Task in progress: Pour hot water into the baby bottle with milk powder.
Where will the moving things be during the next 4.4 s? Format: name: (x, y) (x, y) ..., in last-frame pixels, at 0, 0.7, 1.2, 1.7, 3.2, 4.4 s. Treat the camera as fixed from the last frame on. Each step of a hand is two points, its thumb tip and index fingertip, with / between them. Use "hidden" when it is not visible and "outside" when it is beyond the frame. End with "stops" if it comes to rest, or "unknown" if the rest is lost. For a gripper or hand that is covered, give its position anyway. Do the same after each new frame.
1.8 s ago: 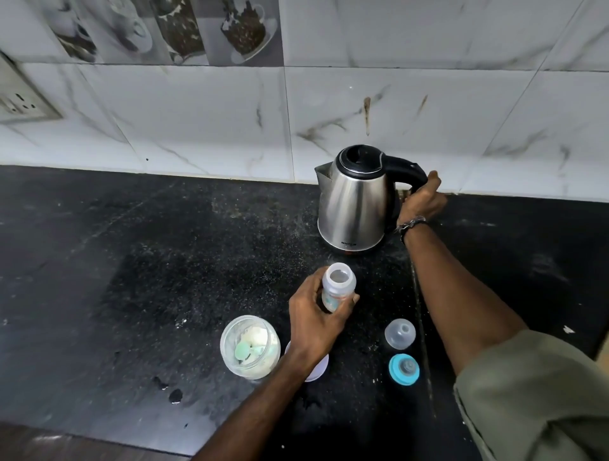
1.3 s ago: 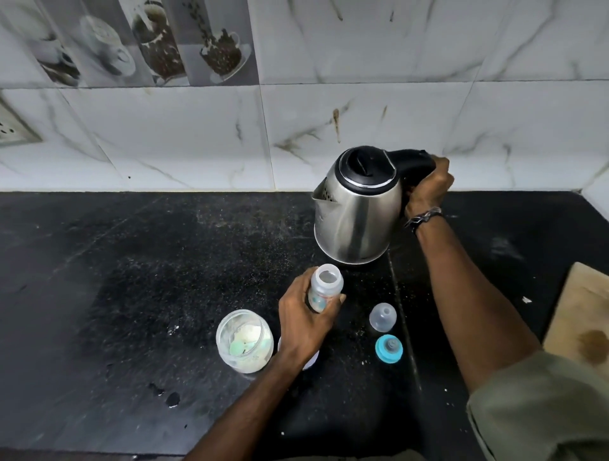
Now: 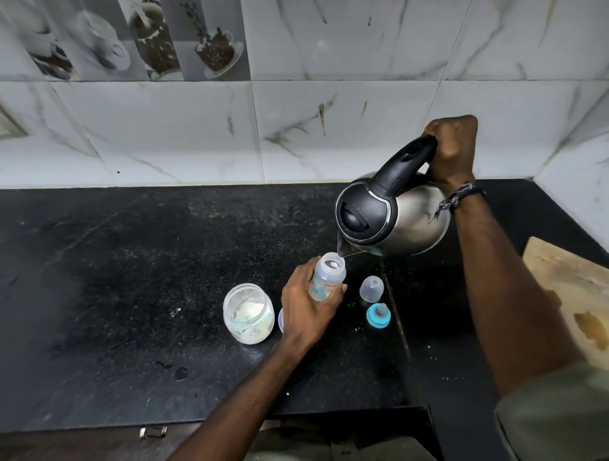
steel electric kettle: (390, 213) (390, 203) (390, 203) (389, 204) stops
right hand: (424, 131)/(438, 149) (416, 119)/(434, 134) (410, 112)/(432, 128) (405, 111)/(430, 123) (399, 107)/(428, 119) (398, 107)/(426, 119)

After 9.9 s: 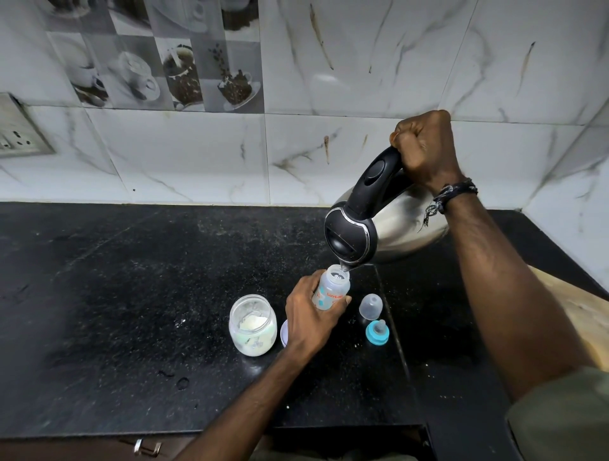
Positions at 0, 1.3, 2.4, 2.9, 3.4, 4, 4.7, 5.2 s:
steel electric kettle: (384, 219) (385, 220) (384, 217) (385, 216) (388, 220) (390, 232) (342, 188) (328, 195)
clear baby bottle: (331, 287) (331, 288) (333, 286) (333, 285) (331, 286) (331, 283) (324, 267) (321, 265)
left hand: (348, 298)/(330, 274) (349, 297)/(334, 274) (350, 296)/(333, 271) (350, 295)/(334, 271) (349, 294)/(334, 270) (347, 288)/(336, 269) (336, 270)/(322, 255) (332, 267)/(317, 255)
right hand: (396, 136)/(417, 147) (397, 135)/(418, 147) (396, 134)/(416, 146) (396, 134)/(416, 146) (406, 145)/(427, 156) (437, 175)/(438, 196) (393, 173)/(383, 180) (372, 181)/(362, 187)

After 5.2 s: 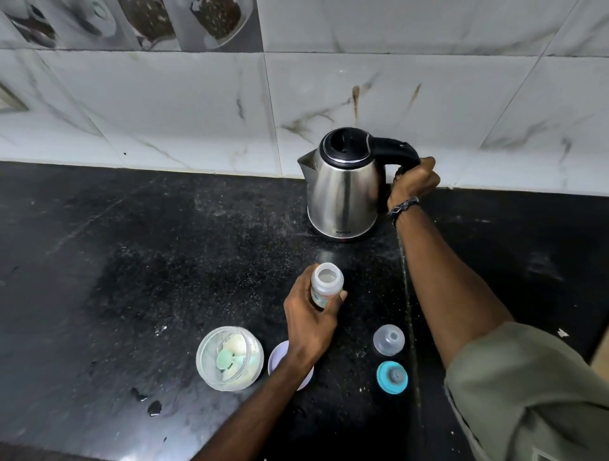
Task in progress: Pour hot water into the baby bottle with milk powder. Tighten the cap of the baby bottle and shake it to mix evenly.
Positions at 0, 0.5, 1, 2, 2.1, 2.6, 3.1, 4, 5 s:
clear baby bottle: (325, 285) (324, 287) (322, 301) (322, 355) (321, 356) (319, 367) (323, 382) (327, 382) (325, 361)
blue screw ring with nipple: (392, 376) (392, 376) (392, 376) (392, 376) (392, 375) (385, 367) (339, 367) (342, 369) (340, 343)
left hand: (340, 290)/(323, 268) (340, 293)/(323, 271) (340, 307)/(324, 283) (339, 369)/(324, 339) (338, 370)/(323, 341) (340, 379)/(324, 348) (345, 387)/(335, 352) (352, 389)/(341, 349) (349, 368)/(337, 332)
right hand: (417, 160)/(400, 170) (415, 169)/(400, 174) (446, 211)/(424, 208) (372, 385)/(403, 365) (375, 384)/(400, 367) (372, 380)/(400, 349) (340, 392)/(355, 324) (322, 396)/(368, 297) (344, 366)/(350, 299)

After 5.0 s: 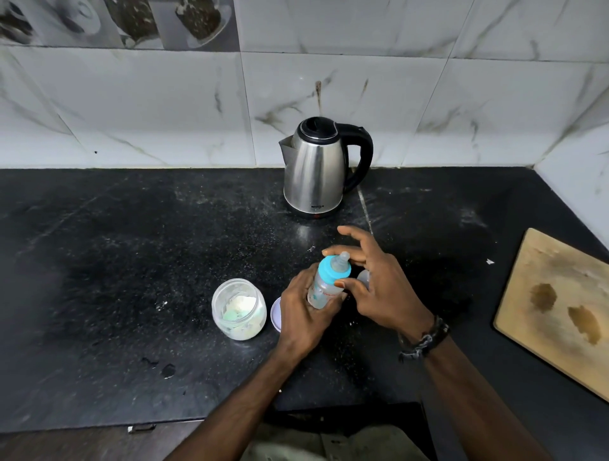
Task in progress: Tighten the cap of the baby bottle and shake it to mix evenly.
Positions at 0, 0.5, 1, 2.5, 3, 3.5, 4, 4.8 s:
clear dome bottle cap: (364, 278) hidden hidden hidden hidden (368, 280) (371, 269) (338, 252)
left hand: (344, 290)/(330, 266) (340, 291)/(329, 268) (339, 286)/(326, 262) (342, 287)/(334, 265) (326, 275)/(319, 258) (338, 281)/(316, 263) (339, 281)/(317, 262) (344, 280)/(324, 261)
right hand: (340, 285)/(340, 229) (307, 288)/(346, 221) (312, 280)/(348, 206) (328, 284)/(327, 247) (321, 275)/(330, 246) (350, 283)/(376, 258) (364, 279)/(375, 254) (339, 268)/(340, 228)

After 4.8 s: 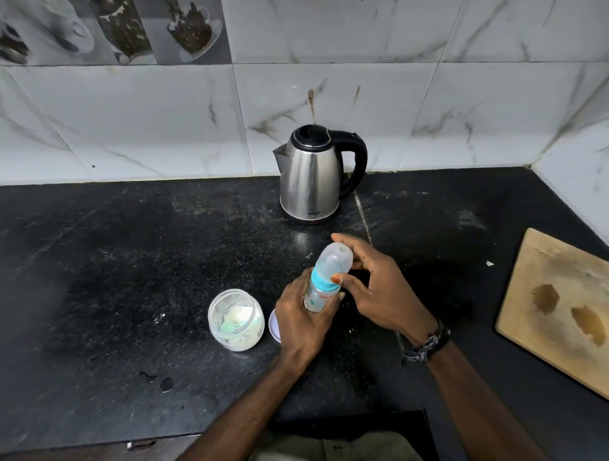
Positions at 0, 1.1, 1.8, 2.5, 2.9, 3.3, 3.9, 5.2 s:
clear baby bottle: (318, 296) (323, 293) (383, 270) (365, 274) (370, 271) (360, 276) (369, 279) (380, 269)
blue screw ring with nipple: (324, 278) (332, 274) (410, 247) (402, 246) (399, 240) (387, 245) (397, 246) (410, 244)
clear dome bottle cap: (334, 259) (335, 267) (422, 243) (413, 239) (409, 232) (398, 233) (406, 237) (419, 239)
left hand: (340, 288)/(321, 269) (339, 292)/(324, 264) (353, 332)/(322, 282) (345, 339)/(346, 328) (342, 343)/(347, 329) stops
right hand: (335, 276)/(334, 236) (329, 290)/(328, 241) (414, 252)/(387, 250) (383, 262)/(364, 259) (391, 251)/(370, 250) (384, 261)/(362, 254) (392, 271)/(365, 259) (403, 268)/(374, 253)

